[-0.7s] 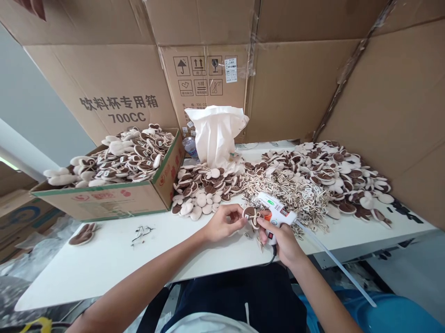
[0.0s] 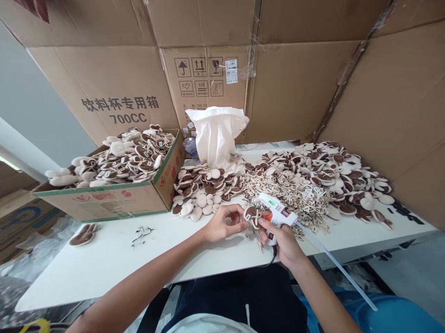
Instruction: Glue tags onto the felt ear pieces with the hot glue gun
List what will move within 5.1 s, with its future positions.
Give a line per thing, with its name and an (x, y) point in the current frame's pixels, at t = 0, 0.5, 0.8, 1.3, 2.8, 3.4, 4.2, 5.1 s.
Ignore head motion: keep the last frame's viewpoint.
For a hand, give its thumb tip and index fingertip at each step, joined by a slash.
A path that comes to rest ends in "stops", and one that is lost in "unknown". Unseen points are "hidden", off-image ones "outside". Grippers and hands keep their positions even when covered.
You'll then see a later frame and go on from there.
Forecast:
left hand: (251, 225)/(247, 223) (250, 220)/(245, 223) (250, 225)/(246, 223) (249, 219)/(245, 225) (245, 215)/(245, 210) (247, 221)/(242, 224) (242, 210)/(244, 207) (232, 199)/(233, 210)

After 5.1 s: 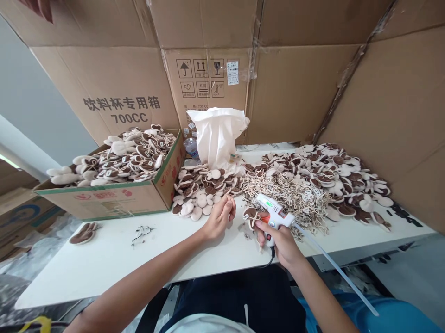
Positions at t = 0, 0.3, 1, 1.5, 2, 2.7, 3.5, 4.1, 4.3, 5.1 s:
left hand: (233, 200)/(233, 211) (232, 200)/(232, 214) (239, 205)/(234, 210) (232, 197)/(227, 212) (236, 201)/(232, 205) (249, 218)/(249, 217) (251, 218)/(250, 220) stops

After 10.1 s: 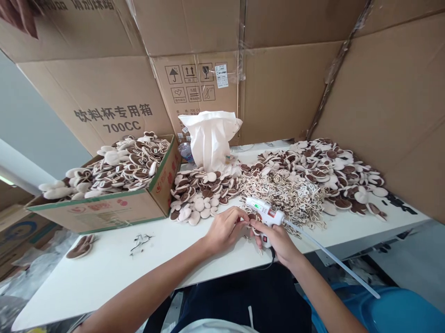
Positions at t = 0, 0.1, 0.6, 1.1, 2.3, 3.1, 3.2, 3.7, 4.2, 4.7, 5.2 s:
left hand: (245, 221)/(247, 222) (245, 222)/(248, 222) (245, 221)/(248, 222) (245, 220)/(247, 221) (243, 218)/(243, 219) (247, 222)/(249, 222) (247, 222)/(250, 221) (248, 222)/(250, 222) (248, 220)/(250, 219) (251, 219)/(245, 214) (251, 218)/(248, 231)
right hand: (251, 219)/(253, 225) (251, 220)/(253, 227) (252, 219)/(254, 225) (253, 218)/(255, 224) (255, 216)/(254, 216) (254, 217)/(255, 222) (254, 217)/(255, 222) (253, 218)/(253, 223) stops

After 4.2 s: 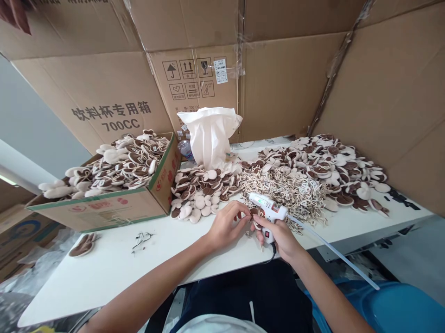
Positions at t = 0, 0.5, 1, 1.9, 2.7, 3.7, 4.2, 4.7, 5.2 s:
left hand: (249, 218)/(250, 217) (251, 217)/(245, 212) (252, 216)/(249, 229) (241, 207)/(244, 228) (247, 211)/(247, 231) (250, 217)/(249, 230) (247, 213)/(249, 228) (248, 212)/(247, 228) (251, 217)/(246, 227)

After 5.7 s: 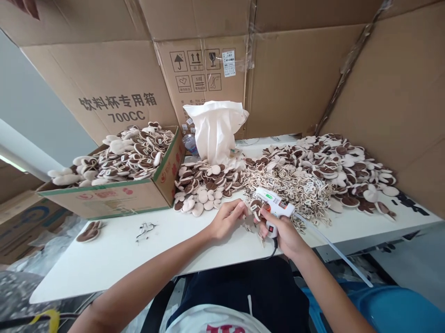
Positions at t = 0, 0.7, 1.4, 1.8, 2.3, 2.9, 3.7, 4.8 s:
left hand: (246, 204)/(247, 219) (252, 214)/(249, 219) (243, 199)/(239, 204) (241, 198)/(241, 213) (255, 218)/(253, 216) (245, 207)/(244, 213) (250, 209)/(244, 220) (247, 209)/(248, 224)

